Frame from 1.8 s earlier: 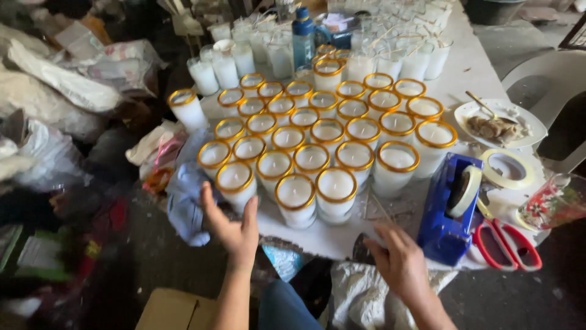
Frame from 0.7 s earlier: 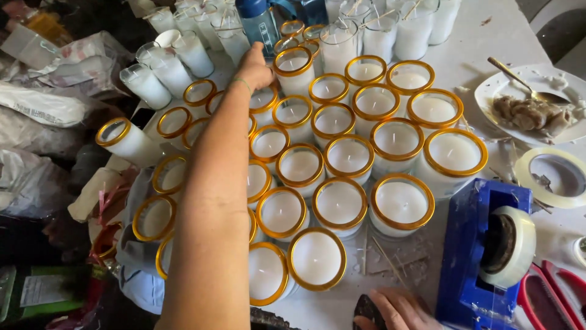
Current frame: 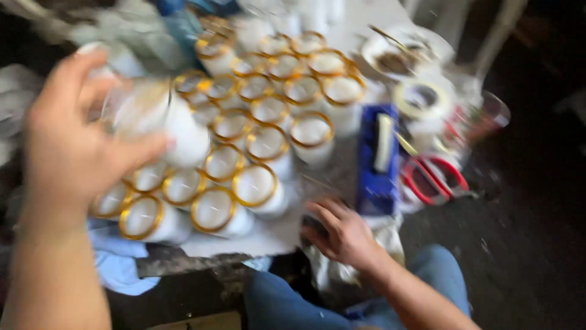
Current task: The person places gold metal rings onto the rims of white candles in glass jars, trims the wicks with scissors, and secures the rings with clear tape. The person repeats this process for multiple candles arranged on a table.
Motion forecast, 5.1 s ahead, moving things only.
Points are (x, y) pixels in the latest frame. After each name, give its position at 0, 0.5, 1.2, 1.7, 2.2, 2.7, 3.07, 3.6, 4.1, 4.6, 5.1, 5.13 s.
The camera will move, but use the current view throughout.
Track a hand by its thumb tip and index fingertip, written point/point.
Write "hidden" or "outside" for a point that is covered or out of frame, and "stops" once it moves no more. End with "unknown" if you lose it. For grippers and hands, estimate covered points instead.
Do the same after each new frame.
white candle in glass jar: (160, 124) (298, 241) (310, 223) (311, 217) (309, 216) (311, 216) (309, 214) (307, 213) (303, 205) stops
red-handled scissors: (430, 174) (429, 176) (445, 254) (395, 227) (379, 228) (391, 203) (456, 195) (440, 172) stops
gold metal ring: (68, 244) (68, 244) (68, 244) (68, 244) (68, 244) (68, 244) (68, 244) (68, 244) (68, 244) (75, 241) (82, 254) (106, 252)
gold metal ring: (68, 244) (68, 244) (68, 244) (68, 244) (68, 244) (68, 244) (68, 244) (68, 244) (68, 244) (75, 241) (82, 254) (106, 252)
wooden wick-holder sticks: (146, 103) (300, 245) (310, 222) (310, 215) (306, 204) (324, 164) hidden hidden hidden hidden hidden hidden
pink plastic string: (65, 207) (65, 207) (65, 207) (65, 207) (65, 207) (65, 207) (65, 207) (65, 207) (65, 207) (69, 207) (83, 237) (85, 240)
left hand: (172, 140)/(106, 56) (310, 269)/(283, 210) (327, 249)/(278, 211) (331, 250)/(288, 204) (324, 251)/(289, 203) (324, 250)/(289, 201) (329, 243)/(285, 201) (324, 252)/(278, 211) (292, 279)/(268, 239) (78, 261)/(70, 241) (106, 277)/(101, 272) (128, 278)/(121, 272)
right hand: (305, 231)/(308, 209) (438, 191)/(442, 178) (423, 276)/(421, 222) (385, 252)/(376, 208) (369, 246)/(362, 209) (387, 208)/(379, 190) (441, 189)/(446, 160) (428, 174)/(432, 166) (332, 259)/(332, 255) (309, 250)/(307, 239) (350, 273)/(353, 260) (370, 264)/(376, 251)

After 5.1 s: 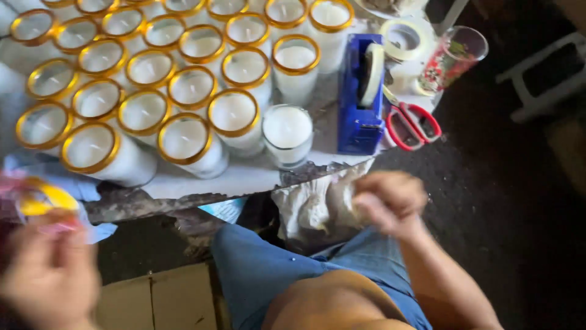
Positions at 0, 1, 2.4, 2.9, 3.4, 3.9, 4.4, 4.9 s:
red-handled scissors: (408, 122) (374, 236) (303, 238) (299, 245) (296, 241) (283, 226) (291, 238) (289, 226)
gold metal ring: (46, 199) (219, 232) (232, 249) (237, 266) (193, 206) (229, 209) (237, 211) (236, 217)
gold metal ring: (46, 199) (216, 234) (230, 251) (235, 267) (190, 208) (227, 211) (235, 213) (234, 218)
pink plastic string: (13, 185) (184, 221) (245, 183) (255, 192) (272, 178) hidden hidden hidden
left hand: (82, 226)/(71, 220) (207, 227)/(218, 234) (235, 236)/(232, 211) (245, 239)/(248, 234) (173, 203)/(173, 190) (214, 207)/(219, 198) (222, 211)/(224, 199) (221, 215)/(224, 205)
right hand: (355, 194)/(360, 182) (354, 242)/(351, 212) (288, 255)/(283, 226) (287, 266)/(271, 227) (283, 261)/(276, 219) (280, 226)/(267, 205) (282, 254)/(273, 222) (282, 234)/(277, 209)

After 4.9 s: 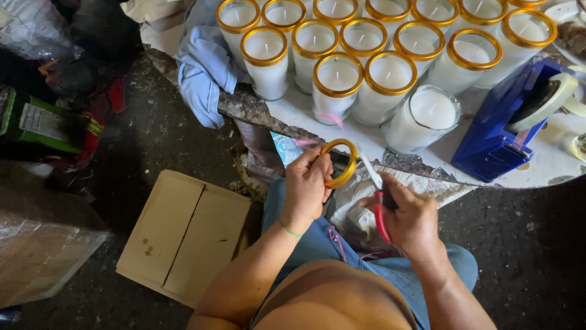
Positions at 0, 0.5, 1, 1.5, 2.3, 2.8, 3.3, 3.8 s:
white candle in glass jar: (422, 119) (422, 119) (422, 119) (422, 119) (422, 119) (434, 131) (402, 164) (390, 172)
red-handled scissors: (380, 197) (548, 201) (561, 175) stops
gold metal ring: (339, 163) (317, 172) (368, 180) (398, 182) (471, 104) (448, 119) (493, 132) (417, 161)
gold metal ring: (337, 163) (318, 171) (367, 180) (366, 179) (330, 34) stops
left hand: (326, 155)/(331, 149) (318, 161)/(324, 161) (365, 166)/(369, 162) (365, 161)/(370, 156) (408, 111)/(408, 91) (450, 158)/(425, 83) (397, 156)/(392, 159) (379, 145)/(363, 164)
right hand: (367, 201)/(378, 177) (553, 196)/(580, 191) (402, 214)/(401, 205) (387, 207)/(390, 203) (473, 124)/(471, 123) (457, 138)/(449, 135) (474, 162)/(476, 152) (431, 178)/(416, 176)

